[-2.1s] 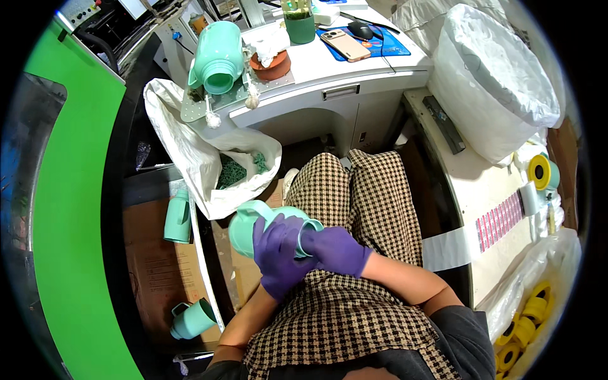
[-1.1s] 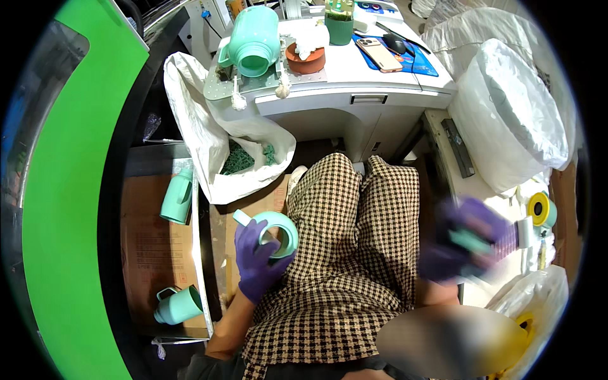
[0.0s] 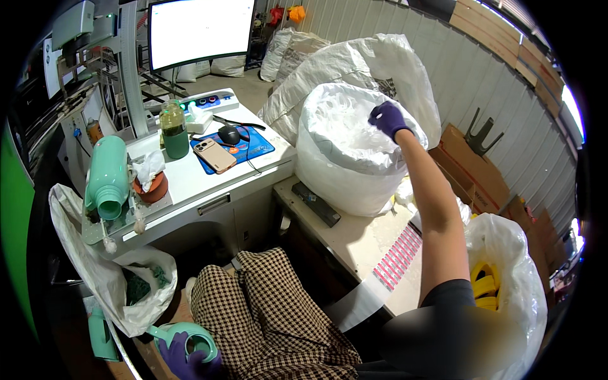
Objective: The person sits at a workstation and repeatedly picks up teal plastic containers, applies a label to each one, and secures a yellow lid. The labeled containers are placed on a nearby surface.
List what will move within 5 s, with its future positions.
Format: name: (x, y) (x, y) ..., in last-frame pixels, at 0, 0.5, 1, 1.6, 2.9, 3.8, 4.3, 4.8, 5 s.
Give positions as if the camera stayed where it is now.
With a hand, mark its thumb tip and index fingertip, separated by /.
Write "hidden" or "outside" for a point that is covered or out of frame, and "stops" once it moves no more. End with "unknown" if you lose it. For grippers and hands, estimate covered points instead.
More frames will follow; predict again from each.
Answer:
teal plastic container with handle: (187, 342) (176, 335) (173, 330) (170, 334) (232, 312) (192, 321) (66, 315) (48, 253) (76, 207)
teal plastic container with handle: (107, 177) (107, 177) (107, 177) (107, 177) (107, 177) (107, 177) (107, 177) (108, 219) (197, 324)
white plastic ring: hidden (225, 309) (190, 344) hidden hidden hidden hidden hidden hidden
left hand: (212, 353)/(200, 349) (204, 347)/(169, 330) (215, 343)/(169, 321) (221, 343)/(191, 322) (233, 354)/(260, 356) (205, 372)/(179, 355) (104, 373)/(80, 371) (84, 307)/(55, 308) (103, 252)/(74, 242)
right hand: (369, 119)/(370, 115) (240, 320)/(233, 311) (213, 354)/(191, 349) (221, 350)/(201, 346) (345, 276)/(347, 275) (227, 237)/(230, 210) (125, 232)/(110, 229) (147, 253)/(137, 249) (272, 332)/(264, 324)

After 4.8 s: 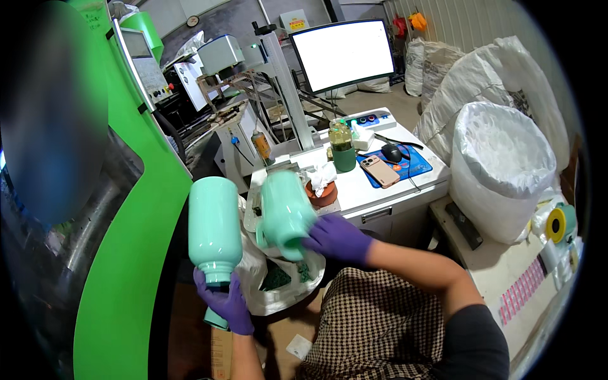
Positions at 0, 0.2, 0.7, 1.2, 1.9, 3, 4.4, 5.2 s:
teal plastic container with handle: (215, 228) (252, 199) (279, 172) (279, 179) stops
teal plastic container with handle: (285, 213) (347, 306) (394, 344) (380, 331) (355, 292) (359, 321) hidden hidden
teal plastic container with handle: outside outside outside hidden hidden hidden outside (230, 341)
left hand: (233, 276)/(201, 270) (269, 239)/(242, 225) (298, 199)/(275, 187) (364, 323)/(377, 290) (294, 297)/(295, 288) (300, 335)/(295, 322) outside/(238, 379) (226, 358)/(244, 343)
right hand: (315, 245)/(307, 241) (400, 330)/(398, 320) (425, 353)/(430, 338) (421, 336)/(424, 307) unknown

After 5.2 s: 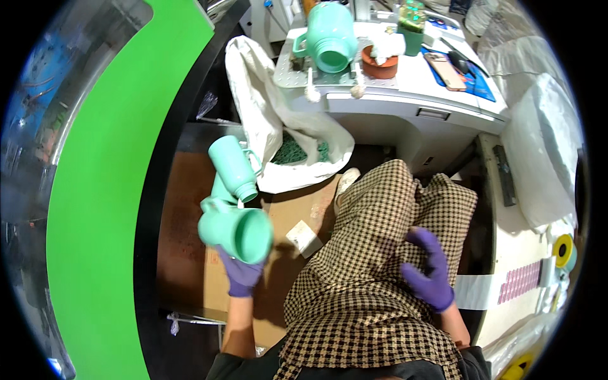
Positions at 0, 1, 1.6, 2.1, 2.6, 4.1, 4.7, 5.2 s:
teal plastic container with handle: (234, 231) (328, 232) (329, 219) (338, 218) (319, 236) (341, 222) (337, 213) (359, 204)
small teal plastic sprue: hidden (326, 244) (359, 245) (382, 245) (394, 206) hidden hidden hidden
left hand: (223, 247)/(244, 228) (345, 253)/(326, 220) (379, 259)/(377, 230) (382, 250)/(378, 222) (334, 255)/(314, 232) (363, 234)/(351, 204) (374, 248)/(362, 209) (369, 249)/(370, 225)
right hand: (403, 270)/(417, 228) (367, 273)/(366, 254) (358, 274)/(362, 253) (384, 259)/(387, 248) (393, 212)/(403, 170) (412, 246)/(413, 227) (357, 254)/(352, 238) (402, 270)/(406, 255)

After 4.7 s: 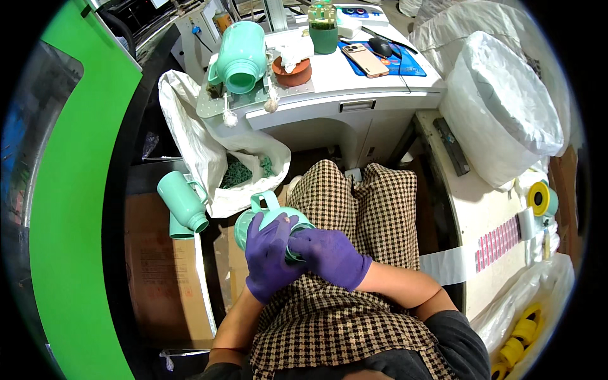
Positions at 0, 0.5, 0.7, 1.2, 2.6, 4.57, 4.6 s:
teal plastic container with handle: (241, 57) (241, 57) (241, 57) (241, 57) (246, 52) (346, 207) (344, 206)
teal plastic container with handle: (269, 227) (295, 215) (337, 215) (344, 221) (167, 207) (244, 54) (244, 54)
left hand: (316, 253)/(289, 219) (311, 255)/(304, 233) (318, 277)/(329, 275) (325, 277)/(341, 280) (176, 265)/(157, 261) (289, 194)/(287, 165) (285, 193)/(283, 167)
right hand: (301, 261)/(291, 248) (344, 270)/(342, 255) (451, 249)/(461, 241) (473, 257)/(476, 258) (263, 92)/(254, 86) (516, 342)/(513, 351) (514, 344)/(511, 353)

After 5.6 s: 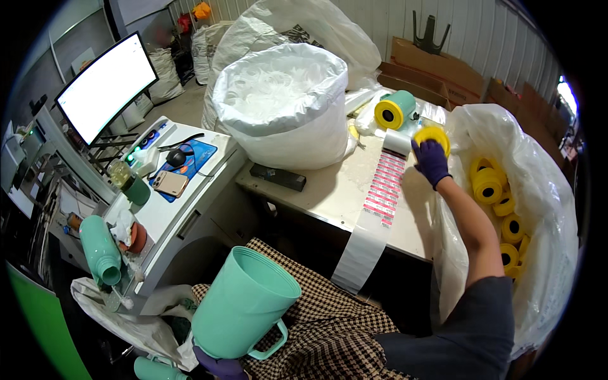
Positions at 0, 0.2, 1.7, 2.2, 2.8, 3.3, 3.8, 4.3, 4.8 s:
teal plastic container with handle: (244, 304) (240, 318) (238, 326) (412, 48) hidden hidden hidden hidden hidden
teal plastic container with handle: (157, 370) (157, 370) (157, 370) (157, 370) (157, 370) (159, 376) (179, 372) (198, 348) (199, 353)
yellow lid with black center: (431, 141) (421, 151) (394, 167) stops
yellow lid with black center: hidden hidden (298, 328) (444, 97) hidden hidden hidden hidden hidden
small teal plastic sprue: hidden hidden hidden hidden hidden hidden (183, 379) (213, 365) (248, 345)
left hand: (189, 349)/(192, 332) (198, 362)/(190, 346) (189, 355)/(170, 344) (184, 330)/(191, 319) outside outside/(191, 373) (200, 375)/(167, 371) (244, 345)/(235, 341) (243, 344)/(228, 337)
right hand: (416, 169)/(414, 143) (405, 171)/(404, 146) (290, 299)/(251, 289) (426, 99)/(400, 92) (331, 219)/(324, 221) (320, 246)/(310, 247) (253, 349)/(233, 349) (256, 353)/(249, 351) (256, 344)/(252, 343)

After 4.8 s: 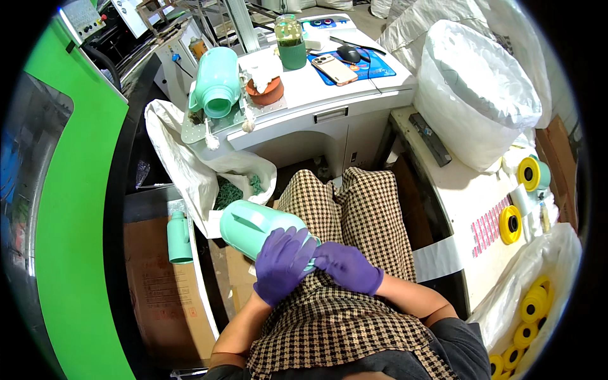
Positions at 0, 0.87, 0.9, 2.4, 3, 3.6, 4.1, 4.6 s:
teal plastic container with handle: (262, 231) (248, 262) (249, 261) (245, 241) (312, 217) (332, 223) stops
left hand: (308, 253)/(304, 238) (263, 272)/(251, 262) (265, 272)/(253, 262) (302, 262)/(276, 228) (316, 283)/(325, 276) (321, 286)/(335, 285) (321, 283)/(336, 285) (321, 291)/(337, 293)
right hand: (322, 263)/(318, 259) (370, 118)/(363, 102) (394, 95)/(391, 80) (286, 264)/(275, 259) (420, 241)/(428, 226) (472, 253)/(475, 256) (356, 195)/(357, 192) (344, 181)/(359, 150)

